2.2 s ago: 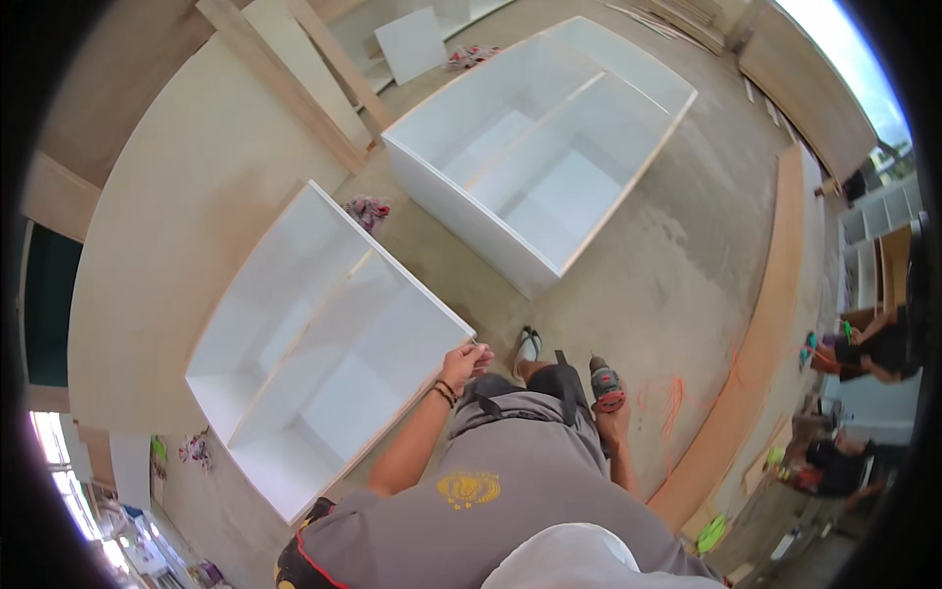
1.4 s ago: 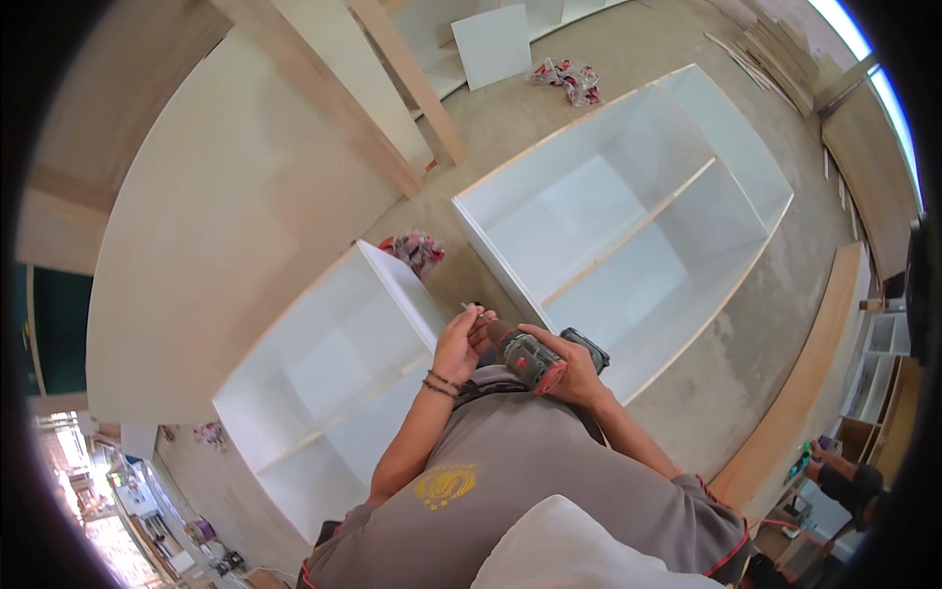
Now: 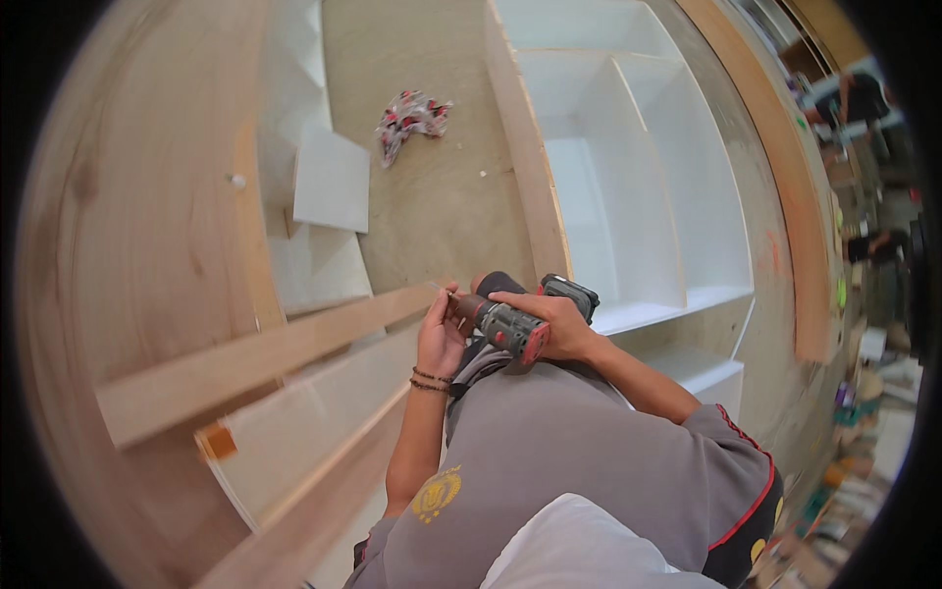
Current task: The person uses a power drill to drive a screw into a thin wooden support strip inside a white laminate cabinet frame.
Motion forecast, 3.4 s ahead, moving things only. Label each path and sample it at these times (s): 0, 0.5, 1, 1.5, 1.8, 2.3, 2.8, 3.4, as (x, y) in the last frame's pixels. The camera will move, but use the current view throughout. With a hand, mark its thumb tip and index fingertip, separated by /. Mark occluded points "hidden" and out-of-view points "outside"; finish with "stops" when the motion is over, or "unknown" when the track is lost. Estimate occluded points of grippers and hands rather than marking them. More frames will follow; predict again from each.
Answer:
gray and red cordless drill: (517, 327) (556, 114) (597, 68) (622, 77) stops
small dark screw: hidden (517, 77) (585, 56) (614, 71) (611, 72) (606, 73) (607, 62) (606, 58)
left hand: (438, 295)/(453, 286) (516, 81)/(531, 92) (586, 55)/(592, 67) (611, 68)/(617, 76) (611, 71)/(617, 76) (608, 72)/(613, 78) (605, 73)/(605, 81) (602, 82)/(585, 70)
right hand: (511, 344)/(496, 297) (541, 124)/(564, 92) (584, 69)/(605, 62) (609, 75)/(614, 75) stops

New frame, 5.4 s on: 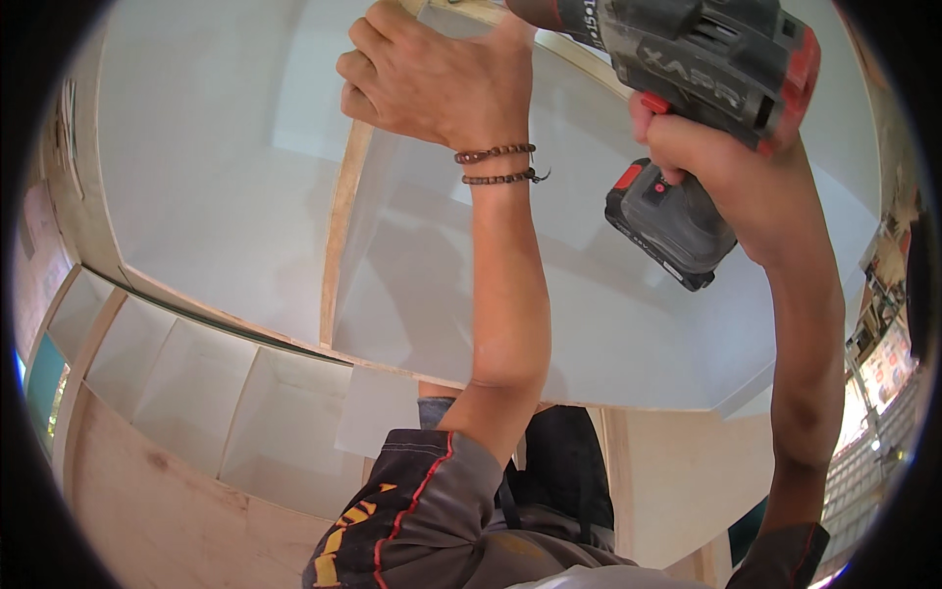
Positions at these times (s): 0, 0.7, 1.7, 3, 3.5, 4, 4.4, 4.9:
gray and red cordless drill: (696, 74) (692, 51) (681, 52) (699, 96) (717, 66) (724, 86) (734, 117) (714, 85)
small dark screw: hidden outside outside (479, 8) outside (470, 4) (470, 10) (466, 2)
left hand: (464, 14)/(404, 14) (488, 33)/(421, 26) outside/(405, 19) (547, 60)/(447, 20) (519, 22)/outside (513, 18)/(438, 3) (512, 24)/(435, 9) outside
right hand: (666, 136)/(651, 122) (662, 122)/(649, 105) (649, 114)/(625, 91) (630, 148)/(639, 118) (641, 110)/(656, 108) (641, 116)/(647, 107) (658, 145)/(663, 108) (617, 115)/(646, 89)

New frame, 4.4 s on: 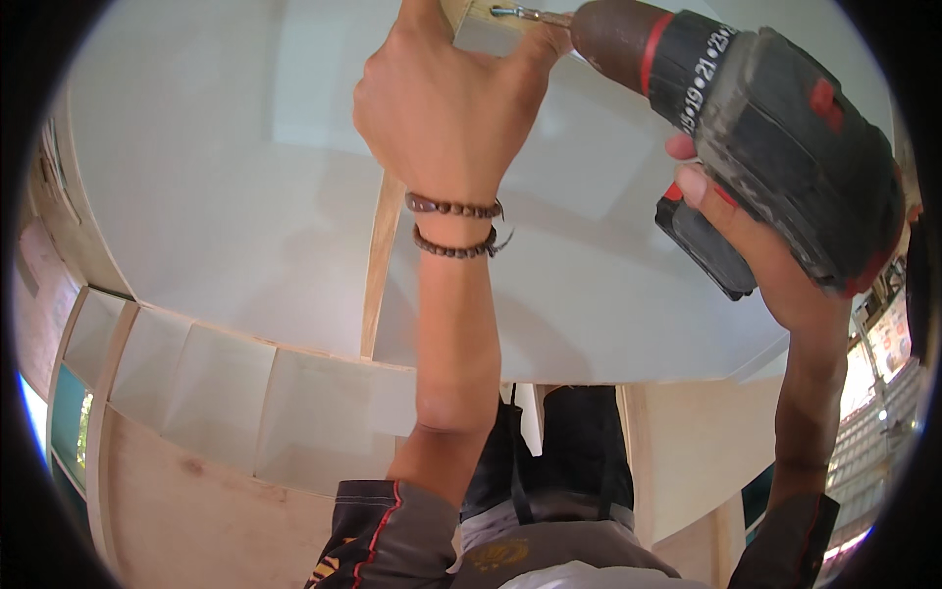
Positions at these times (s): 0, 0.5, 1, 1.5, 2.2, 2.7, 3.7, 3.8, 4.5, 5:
gray and red cordless drill: (780, 155) (774, 139) (778, 133) (770, 126) (722, 103) (742, 101) (747, 101) (748, 97) (774, 118) (768, 65)
small dark screw: (500, 10) (495, 0) outside hidden hidden hidden outside hidden hidden hidden
left hand: (549, 26)/(456, 6) (574, 1)/outside outside (534, 1)/outside outside outside (593, 12)/outside (595, 12)/outside (567, 12)/outside (479, 10)/outside
right hand: (703, 172)/(711, 135) (672, 152)/(700, 122) (675, 144)/(700, 116) (670, 142)/(698, 131) (650, 135)/(675, 105) (672, 115)/(697, 73) (687, 141)/(698, 113) (691, 141)/(706, 101) (682, 96)/(717, 54) (698, 83)/(711, 66)

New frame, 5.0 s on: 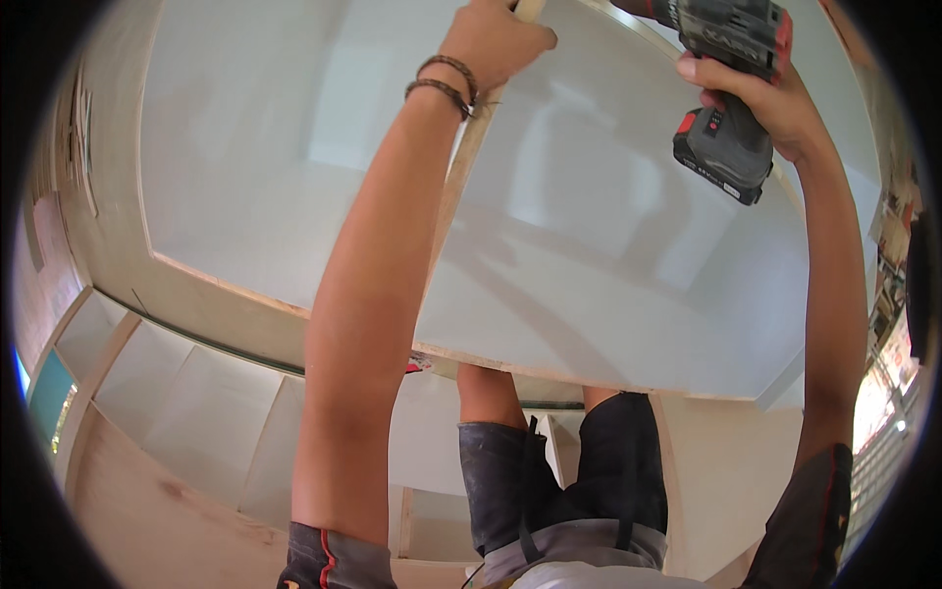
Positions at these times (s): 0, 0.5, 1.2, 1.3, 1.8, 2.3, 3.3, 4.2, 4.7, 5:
gray and red cordless drill: (727, 52) (729, 49) (727, 44) (724, 42) (730, 42) (726, 62) (723, 71) (688, 111) (711, 110) (726, 98)
small dark screw: hidden outside outside outside outside outside outside (591, 19) (588, 34) (574, 39)
left hand: (540, 33)/(539, 3) (535, 49)/(525, 43) (537, 42)/(517, 43) (535, 41)/(514, 42) (538, 40)/(509, 45) (531, 46)/(508, 61) (538, 46)/(512, 53) (511, 80)/(482, 84) (537, 62)/(505, 18) (569, 56)/(591, 74)
right hand: (685, 69)/(694, 65) (692, 66)/(700, 54) (684, 60)/(694, 67) (682, 61)/(692, 68) (688, 64)/(700, 70) (692, 85)/(696, 78) (695, 88)/(698, 76) (658, 124)/(669, 132) (685, 137)/(687, 125) (693, 130)/(701, 121)

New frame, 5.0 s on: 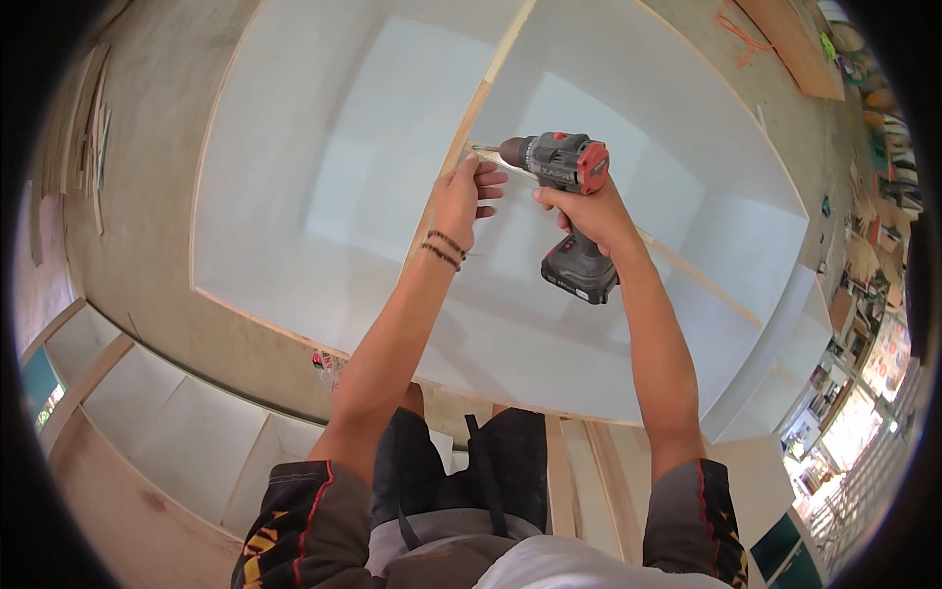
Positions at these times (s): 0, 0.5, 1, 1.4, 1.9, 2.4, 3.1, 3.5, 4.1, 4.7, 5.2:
gray and red cordless drill: (565, 172) (569, 178) (572, 183) (573, 184) (577, 185) (586, 196) (583, 200) (583, 193) (583, 203) (585, 193) (580, 187)
left hand: (473, 160)/(491, 168) (470, 148)/(498, 150) (479, 144)/(500, 145) (475, 141)/(497, 140) (480, 140)/(502, 139) (495, 140)/(518, 149) (497, 138)/(510, 163) (558, 153)/(534, 143) (600, 164)/(590, 174) (589, 149)/(585, 164) (469, 165)/(476, 144)
right hand: (537, 198)/(551, 190) (536, 199)/(549, 190) (539, 198)/(551, 195) (540, 200)/(553, 194) (544, 199)/(556, 194) (554, 209)/(559, 196) (548, 212)/(559, 211) (550, 214)/(559, 209) (556, 225)/(562, 215) (560, 219)/(564, 205) (552, 206)/(562, 206)

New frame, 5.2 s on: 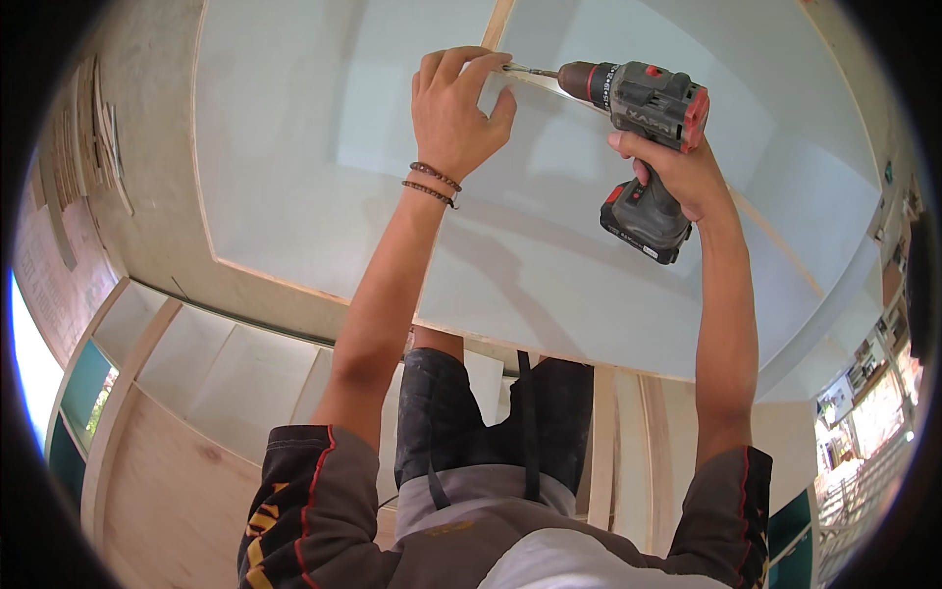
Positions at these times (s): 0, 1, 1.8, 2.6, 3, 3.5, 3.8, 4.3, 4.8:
gray and red cordless drill: (649, 118) (676, 145) (677, 144) (669, 146) (671, 141) (669, 135) stops
small dark screw: (509, 68) (560, 61) (548, 60) (537, 67) (534, 67) (532, 65) (532, 66) (521, 75) (523, 71)
left hand: (506, 87)/(511, 60) (553, 100)/(562, 57) (508, 62)/(425, 13) (712, 120)/(685, 121) (709, 103)/(687, 116) (699, 88)/(676, 112) (692, 82)/(672, 110) (674, 76)/(660, 107) (681, 68)/(672, 88)
right hand: (614, 139)/(626, 139) (636, 154)/(647, 148) (632, 155)/(641, 150) (639, 176)/(644, 150) (637, 169)/(646, 145) (639, 163)/(645, 140) stops

